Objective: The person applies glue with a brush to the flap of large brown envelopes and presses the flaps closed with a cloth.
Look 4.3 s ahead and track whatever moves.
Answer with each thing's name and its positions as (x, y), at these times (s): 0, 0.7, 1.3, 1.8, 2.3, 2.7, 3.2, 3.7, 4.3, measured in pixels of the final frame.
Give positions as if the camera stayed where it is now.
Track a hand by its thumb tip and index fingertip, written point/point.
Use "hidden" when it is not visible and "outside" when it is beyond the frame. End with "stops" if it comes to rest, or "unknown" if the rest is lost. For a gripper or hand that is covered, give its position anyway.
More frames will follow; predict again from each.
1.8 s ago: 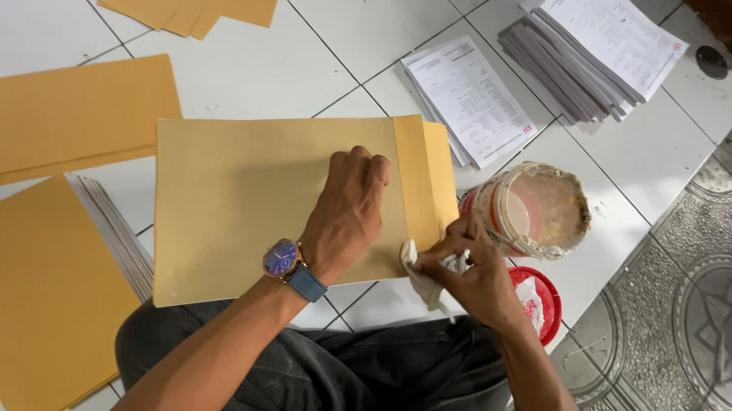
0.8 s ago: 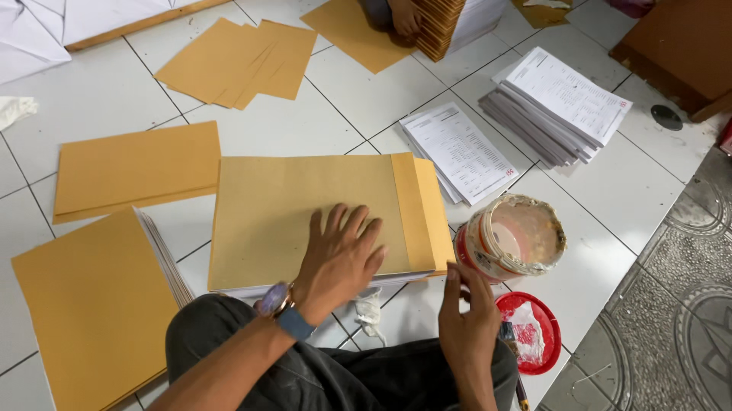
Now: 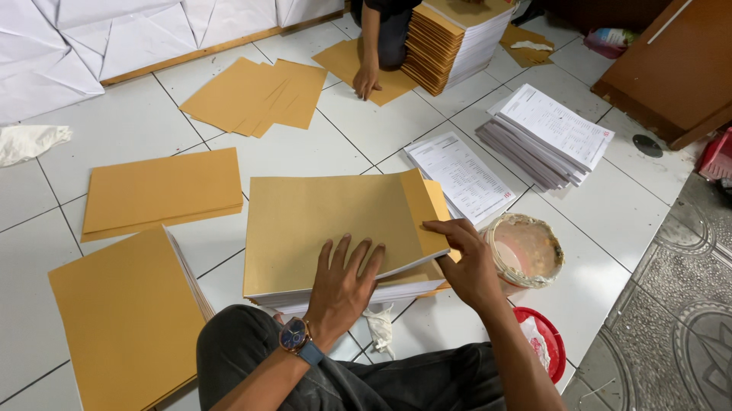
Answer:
white cloth: (380, 326) (380, 326) (430, 248) (389, 224) (405, 239) (361, 176) (379, 202) (415, 248) (396, 224)
large brown envelope: (347, 234) (309, 241) (305, 270) (299, 261) (295, 259) (297, 263) (296, 255) stops
left hand: (375, 273)/(382, 247) (306, 194)/(316, 162) (300, 232)/(305, 203) (335, 223)/(333, 201) (339, 223)/(334, 199) (343, 221)/(336, 198) (340, 216)/(335, 193) (349, 219)/(341, 199) (351, 218)/(339, 198)
right hand: (437, 250)/(425, 224) (363, 354)/(365, 333) (433, 258)/(431, 241) (398, 229)/(397, 225) (407, 244)/(414, 244) (358, 184)/(364, 183) (378, 201)/(387, 202) (415, 249)/(422, 253) (397, 227)/(407, 232)

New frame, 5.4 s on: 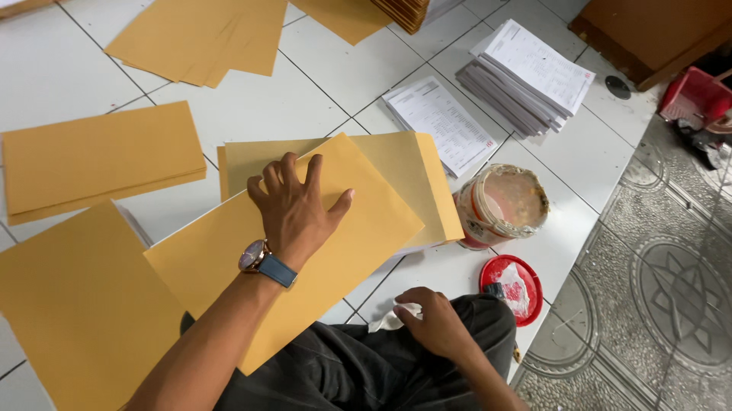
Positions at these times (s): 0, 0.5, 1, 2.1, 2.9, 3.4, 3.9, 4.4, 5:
white cloth: (393, 317) (390, 304) (387, 290) stops
large brown envelope: (286, 249) (292, 288) (8, 332) (103, 304) stops
glue brush: (503, 306) hidden hidden hidden (505, 317) (575, 220) (511, 209) (583, 282) (552, 231)
left hand: (347, 193)/(314, 165) (234, 234)/(239, 236) outside (27, 314)/outside (419, 183)/(416, 166) (417, 180)/(416, 161) stops
right hand: (397, 309)/(397, 302) (354, 304)/(360, 273) (54, 307)/(83, 255) (122, 385)/(106, 361) (524, 343)/(509, 348) (592, 231)/(585, 226) (512, 208)/(510, 207) (619, 297)/(600, 295) (600, 232)/(577, 232)

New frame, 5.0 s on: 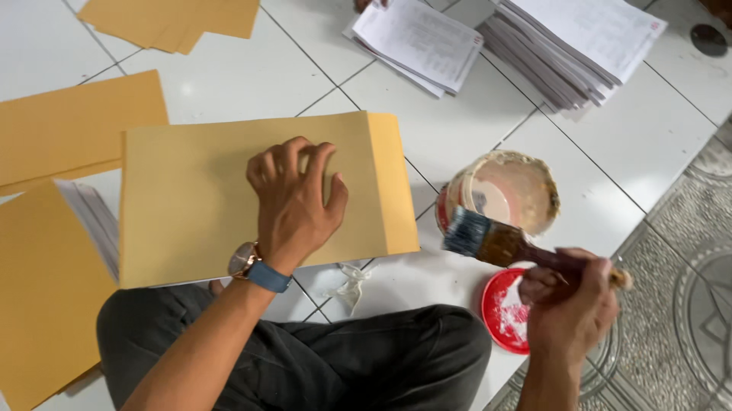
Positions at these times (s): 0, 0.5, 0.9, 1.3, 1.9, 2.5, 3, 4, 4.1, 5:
glue brush: (526, 251) (399, 139) (422, 202) (366, 65) (356, 41) (351, 113) (358, 184) (509, 332) (498, 323) (470, 337)
left hand: (333, 178)/(331, 154) (323, 174)/(320, 149) (305, 176)/(309, 143) (305, 174)/(309, 141) (301, 175)/(301, 134) (301, 174)/(300, 136) (298, 177)/(300, 139) (302, 177)/(309, 151) (304, 173)/(312, 153) (337, 178)/(343, 170)
right hand: (595, 259)/(560, 256) (427, 158)/(425, 144) (464, 186)/(450, 194) (402, 78)/(402, 70) (389, 36)/(391, 52) (393, 128)/(389, 116) (402, 216)/(400, 195) (519, 351)/(509, 348) (501, 315)/(504, 330) (392, 218)/(390, 210)

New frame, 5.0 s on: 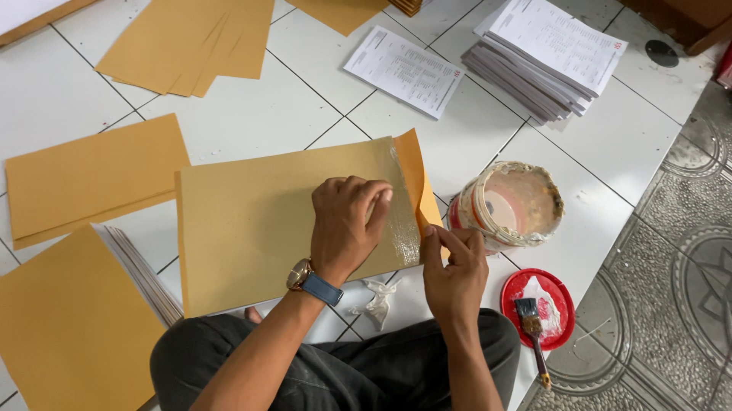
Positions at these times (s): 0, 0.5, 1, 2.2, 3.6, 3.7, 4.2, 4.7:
white cloth: (380, 300) (380, 300) (376, 294) (416, 228) (389, 153) (383, 133) (388, 143) (399, 165)
left hand: (385, 198)/(388, 190) (402, 206)/(387, 215) (394, 204)/(387, 214) (391, 207)/(386, 213) (391, 209)/(378, 219) stops
right hand: (434, 228)/(429, 222) (405, 242)/(404, 235) (361, 316)/(369, 294) (412, 232)/(425, 226) (394, 156)/(408, 163) (389, 138)/(400, 144) (392, 151)/(402, 158) (399, 168)/(412, 177)

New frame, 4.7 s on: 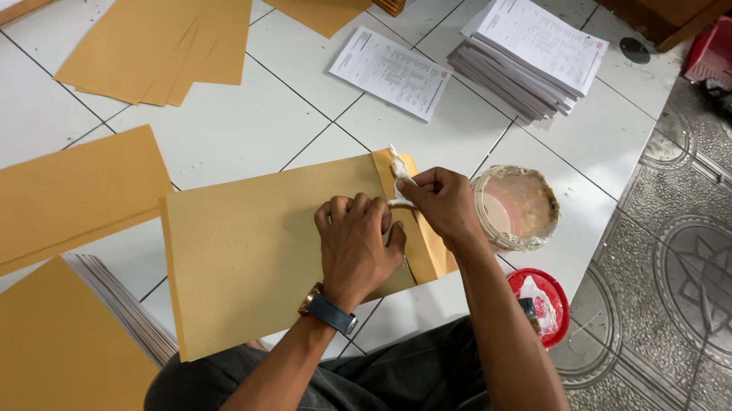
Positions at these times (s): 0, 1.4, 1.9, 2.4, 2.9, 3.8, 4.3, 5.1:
white cloth: (400, 180) (391, 199) (416, 266) (414, 264) (385, 179) (359, 351) stops
large brown envelope: (297, 249) (294, 248) (292, 248) (296, 248) (298, 248) (293, 255) (288, 269) (219, 352)
left hand: (395, 229)/(382, 233) (377, 238)/(376, 222) (369, 236)/(374, 217) (369, 235)/(373, 218) (367, 233)/(371, 217) (363, 224)/(369, 219) (372, 323)/(366, 270) (224, 278)/(246, 219)
right hand: (398, 181)/(411, 189) (394, 207)/(405, 208) (414, 277)/(424, 270) (411, 275)/(421, 269) (386, 190)/(396, 186) (413, 279)/(423, 251) (414, 262)/(398, 243) (366, 239)/(378, 263)

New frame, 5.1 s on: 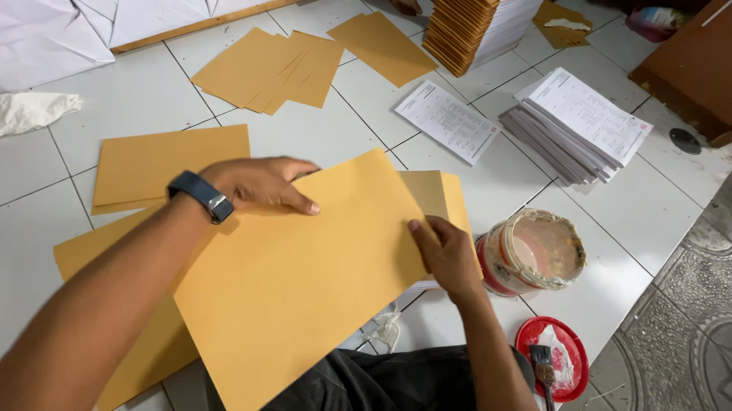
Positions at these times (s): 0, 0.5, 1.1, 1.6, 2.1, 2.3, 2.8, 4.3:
white cloth: (385, 326) (383, 319) (427, 237) (377, 176) (372, 166) (387, 184) (367, 163) hidden
large brown envelope: (292, 274) (311, 267) (296, 257) (301, 262) stops
left hand: (318, 211)/(332, 185) (314, 223)/(337, 212) (355, 222)/(345, 204) (365, 221)/(347, 205) (375, 224)/(355, 190) (374, 224)/(355, 191) (375, 224)/(354, 189) (350, 212)/(321, 181)
right hand: (413, 223)/(418, 244) (371, 346)/(375, 326) (429, 246)/(430, 237) (376, 182)/(379, 184) (368, 169)/(374, 173) (383, 188)/(395, 198) (364, 167)/(373, 173) (400, 354)/(405, 335)

